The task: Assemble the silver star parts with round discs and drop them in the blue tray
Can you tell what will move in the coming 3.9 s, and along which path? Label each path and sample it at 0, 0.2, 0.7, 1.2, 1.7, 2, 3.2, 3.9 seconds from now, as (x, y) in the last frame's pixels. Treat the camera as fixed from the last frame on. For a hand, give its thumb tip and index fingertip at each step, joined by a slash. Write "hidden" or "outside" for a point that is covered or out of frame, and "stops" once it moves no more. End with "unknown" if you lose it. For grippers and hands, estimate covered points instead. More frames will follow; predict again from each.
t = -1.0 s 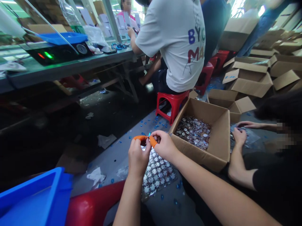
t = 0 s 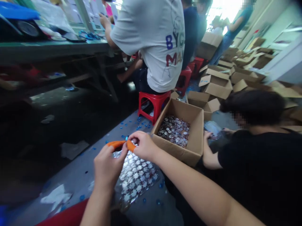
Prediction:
round silver disc: (126, 139) (126, 139) (127, 139) (127, 140) (126, 142) (124, 141) (121, 139) (123, 144)
left hand: (126, 145)/(125, 144) (126, 145)/(124, 144) (126, 144)/(122, 144) (126, 145)/(125, 145) (125, 145)/(123, 144) (123, 144)/(121, 144) (117, 141)/(116, 141) (121, 143)/(122, 144)

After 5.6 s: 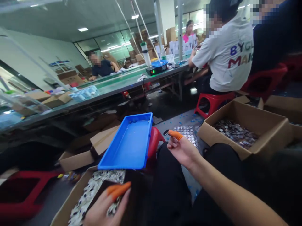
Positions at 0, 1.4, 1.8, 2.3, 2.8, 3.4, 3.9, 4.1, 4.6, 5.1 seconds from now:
round silver disc: (166, 132) (148, 176) (149, 175) (148, 176) (149, 176) (151, 177) (151, 174) (152, 174) (151, 175) (153, 167)
left hand: (129, 191)/(130, 181) (142, 183)/(143, 177) (144, 183)/(144, 175) (145, 186)/(147, 178) (145, 186)/(148, 179) (146, 183)/(146, 178) (147, 186)/(149, 180) (147, 187)/(149, 181) (146, 184)/(147, 180) (146, 189)/(148, 187)
right hand: (170, 132)/(174, 136) (151, 174)/(155, 178) (152, 175)/(157, 178) (148, 181)/(155, 179) (148, 180)/(156, 182) (155, 172)/(157, 177) (152, 176)/(159, 182) (152, 178)/(158, 182) (153, 175)/(157, 181) (161, 171)/(162, 172)

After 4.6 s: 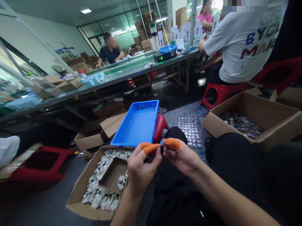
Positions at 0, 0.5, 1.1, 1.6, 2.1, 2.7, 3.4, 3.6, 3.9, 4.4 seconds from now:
round silver disc: (162, 143) (165, 137) (164, 141) (161, 143) (162, 144) (164, 141) (164, 143) (167, 138) (181, 132) hidden
left hand: (158, 151)/(159, 146) (157, 156)/(159, 155) (161, 150)/(162, 148) (159, 149)/(161, 150) (160, 149)/(161, 152) (161, 148)/(163, 147) (162, 149)/(163, 150) (156, 159)/(158, 162) unknown
right hand: (164, 142)/(168, 148) (171, 139)/(172, 141) (167, 146)/(166, 147) (164, 148)/(161, 150) (163, 149)/(165, 149) (167, 146)/(167, 147) (166, 148)/(167, 146) (172, 142)/(173, 145) (186, 137)/(185, 135) (198, 109)/(198, 110)

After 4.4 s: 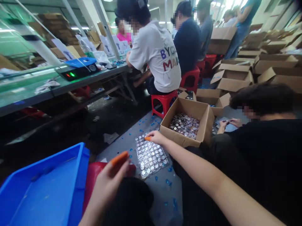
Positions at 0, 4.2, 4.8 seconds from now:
silver star part: hidden (169, 113) (150, 121)
left hand: (126, 166)/(125, 155) (143, 130)/(140, 124) (143, 129)/(139, 120)
right hand: (144, 140)/(145, 141) (169, 111)/(171, 114) (150, 120)/(152, 121)

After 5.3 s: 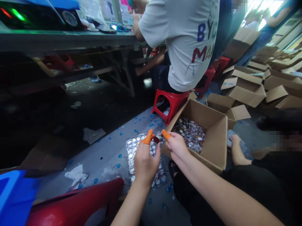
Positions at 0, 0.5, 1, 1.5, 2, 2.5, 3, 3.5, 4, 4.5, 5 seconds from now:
round silver disc: (156, 139) (159, 138) (161, 135) (161, 134) (98, 168) hidden hidden hidden hidden hidden hidden
silver star part: (160, 135) (161, 135) (161, 136) (161, 135) (152, 151) outside outside (141, 172) (139, 166) (140, 170) (141, 170)
left hand: (159, 145)/(152, 131) (160, 144)/(152, 131) (161, 140)/(152, 132) (157, 139)/(148, 131) (106, 164)/(101, 152) unknown
right hand: (161, 129)/(163, 134) (161, 130)/(164, 134) (162, 132)/(164, 133) (160, 140)/(156, 133) (158, 154)/(157, 149) outside/(120, 221) outside/(131, 214) (154, 186)/(141, 158) (150, 170)/(142, 159) (148, 173)/(138, 167) (148, 174)/(140, 167)

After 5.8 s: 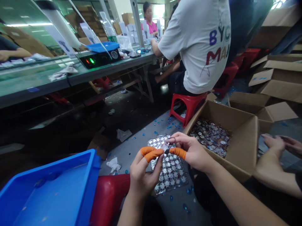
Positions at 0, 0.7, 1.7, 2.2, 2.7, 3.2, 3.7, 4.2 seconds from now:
silver star part: (166, 149) (166, 143) (165, 151) (165, 151) (165, 152) (167, 164) (162, 171) (161, 168)
left hand: (160, 157)/(162, 152) (162, 160)/(165, 155) (159, 154)/(161, 149) (159, 155)/(160, 149) (158, 154)/(160, 148) (158, 155)/(157, 145) outside outside
right hand: (170, 151)/(166, 143) (171, 146)/(168, 138) (168, 153)/(164, 146) (168, 155)/(164, 147) (168, 156)/(163, 147) (172, 168)/(165, 159) (172, 175)/(164, 160) (171, 168)/(160, 160)

